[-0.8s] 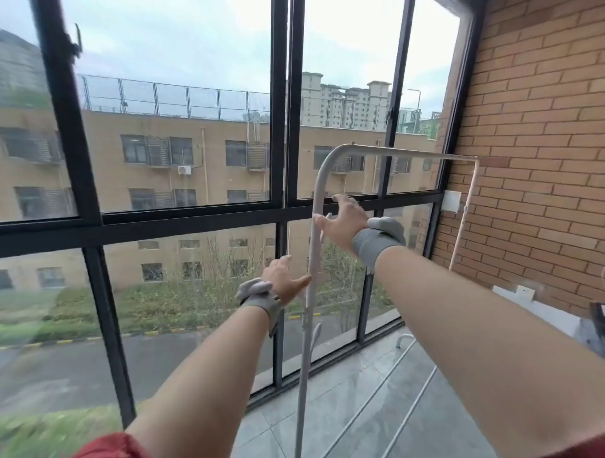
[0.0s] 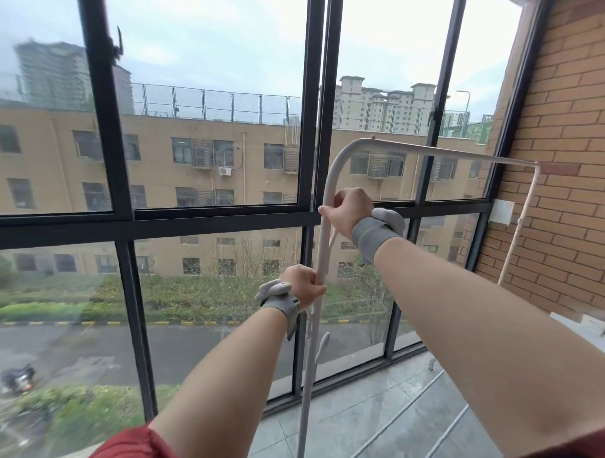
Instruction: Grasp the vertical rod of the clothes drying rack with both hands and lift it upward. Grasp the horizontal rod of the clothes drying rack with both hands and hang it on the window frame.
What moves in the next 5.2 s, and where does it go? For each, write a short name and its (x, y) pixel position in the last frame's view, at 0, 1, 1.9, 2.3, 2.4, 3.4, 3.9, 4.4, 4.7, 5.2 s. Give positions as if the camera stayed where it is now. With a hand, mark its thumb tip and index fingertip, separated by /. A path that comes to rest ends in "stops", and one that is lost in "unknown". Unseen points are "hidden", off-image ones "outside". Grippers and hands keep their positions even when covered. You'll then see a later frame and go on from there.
white metal clothes drying rack: (440, 153) (320, 145) (314, 148) (318, 147) (319, 147) (355, 146) (364, 146) (356, 147) (346, 145) (331, 144)
left hand: (323, 284)/(320, 287) (248, 233)/(248, 235) (242, 233)/(243, 233) (244, 233)/(242, 233) (245, 229)/(241, 232) (300, 144)/(301, 136) (319, 146)/(313, 146) (310, 147)/(306, 146) (310, 143)/(302, 140) (290, 144)/(288, 145)
right hand: (319, 206)/(325, 206) (238, 178)/(243, 180) (233, 182)/(240, 182) (233, 181)/(241, 182) (235, 180)/(243, 181) (317, 152)/(326, 143) (345, 154)/(345, 147) (340, 152)/(338, 157) (337, 150)/(335, 156) (324, 147)/(321, 153)

